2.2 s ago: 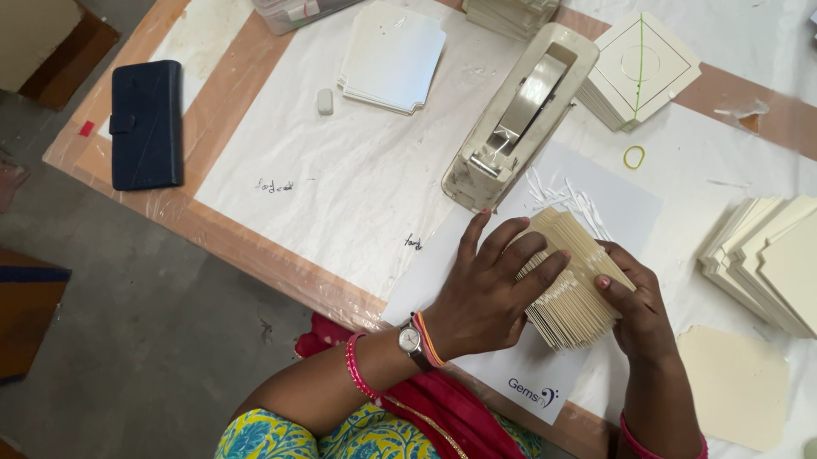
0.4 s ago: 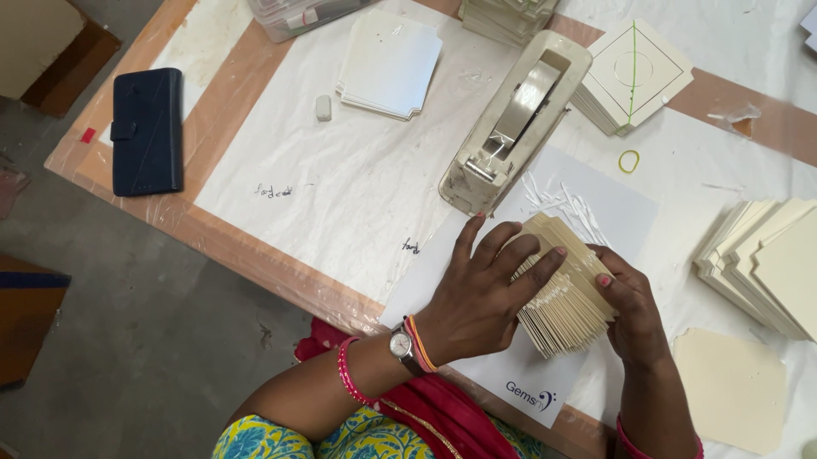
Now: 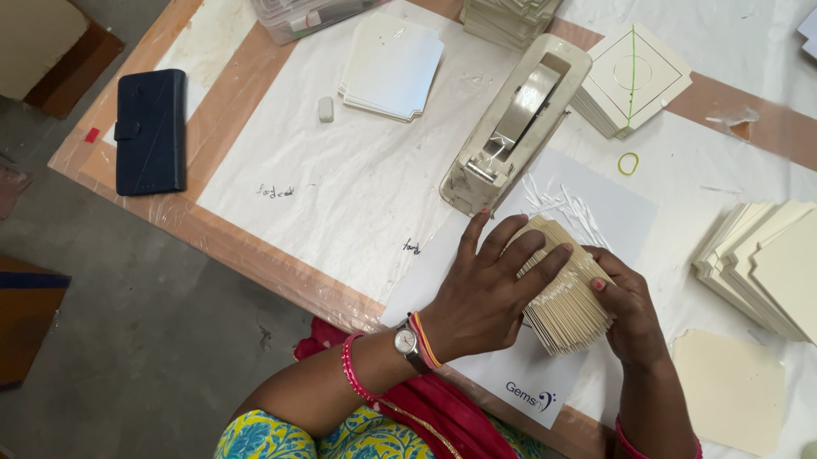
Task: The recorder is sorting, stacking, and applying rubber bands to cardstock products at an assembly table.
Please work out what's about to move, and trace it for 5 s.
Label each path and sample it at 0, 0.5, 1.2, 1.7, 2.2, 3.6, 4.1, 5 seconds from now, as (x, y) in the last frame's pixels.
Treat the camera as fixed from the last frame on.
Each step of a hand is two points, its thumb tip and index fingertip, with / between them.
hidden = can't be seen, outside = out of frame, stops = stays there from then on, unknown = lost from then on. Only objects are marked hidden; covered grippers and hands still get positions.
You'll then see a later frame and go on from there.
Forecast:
left hand: (525, 297)/(566, 245) (518, 300)/(555, 254) (520, 302)/(554, 260) (516, 299)/(547, 266) (522, 300)/(563, 252) (514, 300)/(553, 258) stops

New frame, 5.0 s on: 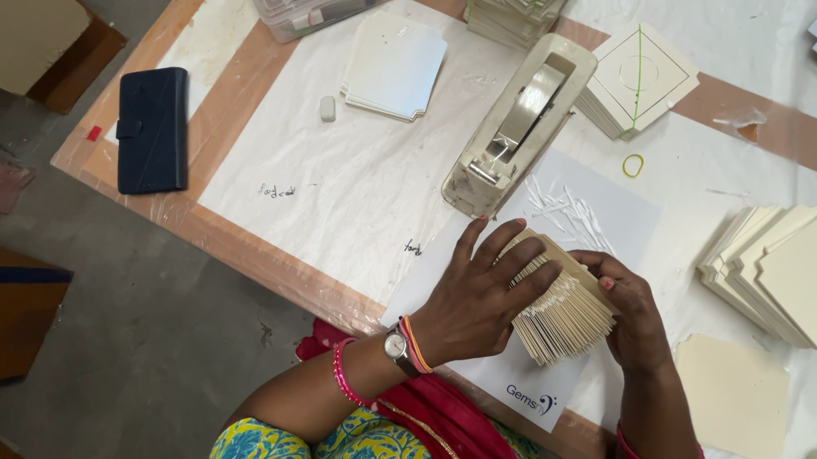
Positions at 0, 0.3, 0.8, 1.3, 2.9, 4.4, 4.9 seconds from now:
thick stack of cream cards: (562, 297) (560, 300) (560, 299) (559, 314) hidden (560, 315) (569, 324)
single cream card: hidden hidden hidden hidden (402, 85) (425, 87) (425, 87)
left hand: (517, 306)/(557, 265) (519, 306)/(559, 256) (514, 305)/(552, 267) (509, 295)/(546, 261) (378, 62)/(383, 41) (551, 353)/(536, 241) (534, 337)/(555, 252)
right hand: (610, 279)/(569, 259) (603, 283)/(565, 260) (611, 275)/(569, 260) (593, 339)/(577, 272) unknown

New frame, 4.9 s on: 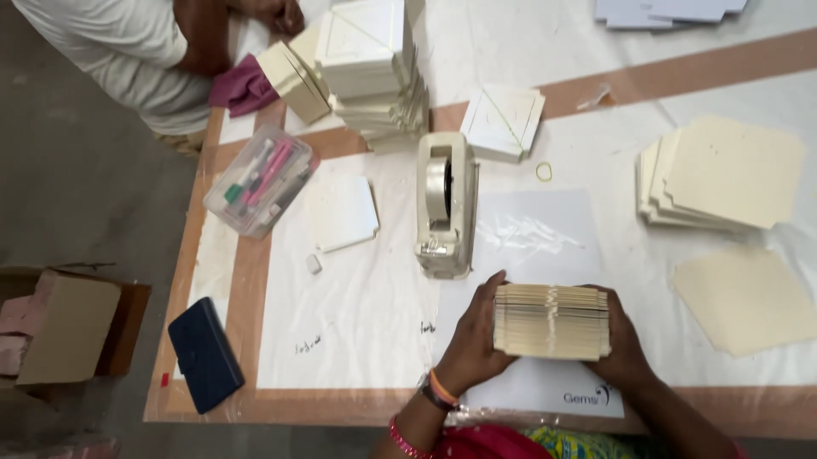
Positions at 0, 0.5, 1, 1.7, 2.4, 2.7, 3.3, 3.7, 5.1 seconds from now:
thick stack of cream cards: (550, 321) (552, 297) (550, 297) (547, 301) (542, 309) (540, 307) (544, 317) (543, 341) (545, 314)
left hand: (525, 349)/(495, 274) (530, 331)/(521, 280) (535, 320)/(546, 289) (535, 341)/(546, 317) (506, 315)/(495, 280) (522, 349)/(492, 278) (516, 342)/(486, 272) (488, 353)/(497, 297) (519, 343)/(464, 264)
right hand: (558, 339)/(577, 291) (555, 329)/(572, 289) (565, 291)/(554, 271) (547, 275)/(539, 241) (577, 333)/(584, 303) (573, 329)/(580, 298) (563, 341)/(601, 281) (565, 361)/(578, 319) (570, 340)/(598, 273)

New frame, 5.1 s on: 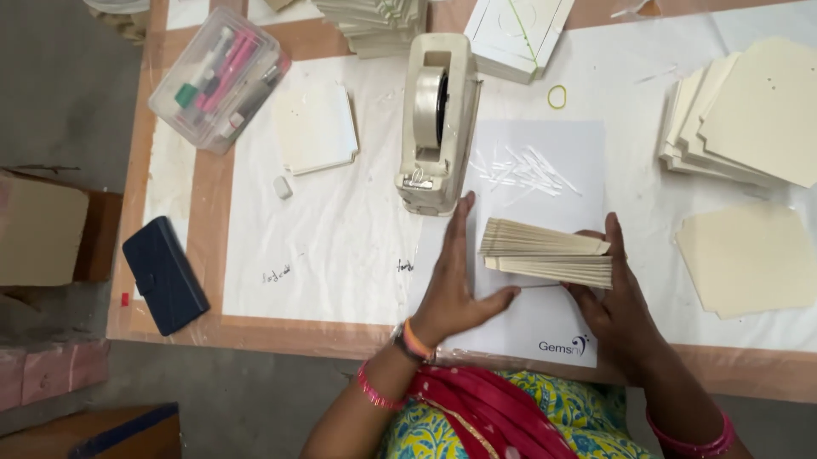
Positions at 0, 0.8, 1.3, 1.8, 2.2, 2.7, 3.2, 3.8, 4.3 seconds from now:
thick stack of cream cards: (548, 254) (553, 252) (557, 256) (561, 258) (583, 288) (732, 312) (599, 316) (567, 327) (533, 353)
yellow-green rubber band: (557, 97) (557, 97) (557, 97) (557, 97) (557, 97) (557, 97) (564, 82) (549, 160) (528, 271)
left hand: (517, 286)/(465, 195) (557, 318)/(571, 252) (551, 307)/(543, 200) (512, 271)/(504, 215) (532, 309)/(521, 257) (501, 222)/(498, 204) (560, 100)/(560, 93) (555, 250)/(561, 259) (481, 261)/(513, 217)
right hand: (570, 281)/(617, 213) (573, 278)/(623, 221) (570, 280)/(620, 218) (580, 277)/(634, 221) (601, 324)/(627, 274) (746, 336)/(762, 297) (638, 334)/(633, 299) (600, 342)/(583, 276) (572, 361)/(559, 294)

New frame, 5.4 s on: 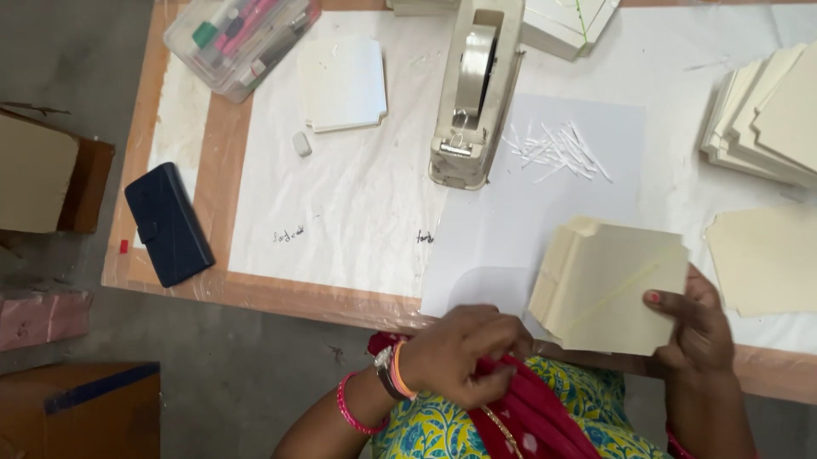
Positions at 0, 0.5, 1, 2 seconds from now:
thick stack of cream cards: (613, 286) (592, 280) (590, 275) (581, 261)
yellow-green rubber band: (623, 287) (604, 282) (600, 282) hidden
left hand: (506, 370)/(521, 355) (517, 370)/(541, 356) (500, 326)/(504, 325) (532, 288)/(525, 221)
right hand: (654, 297)/(647, 260) (630, 289)/(617, 258) (634, 288)/(612, 264) (590, 298)/(640, 244)

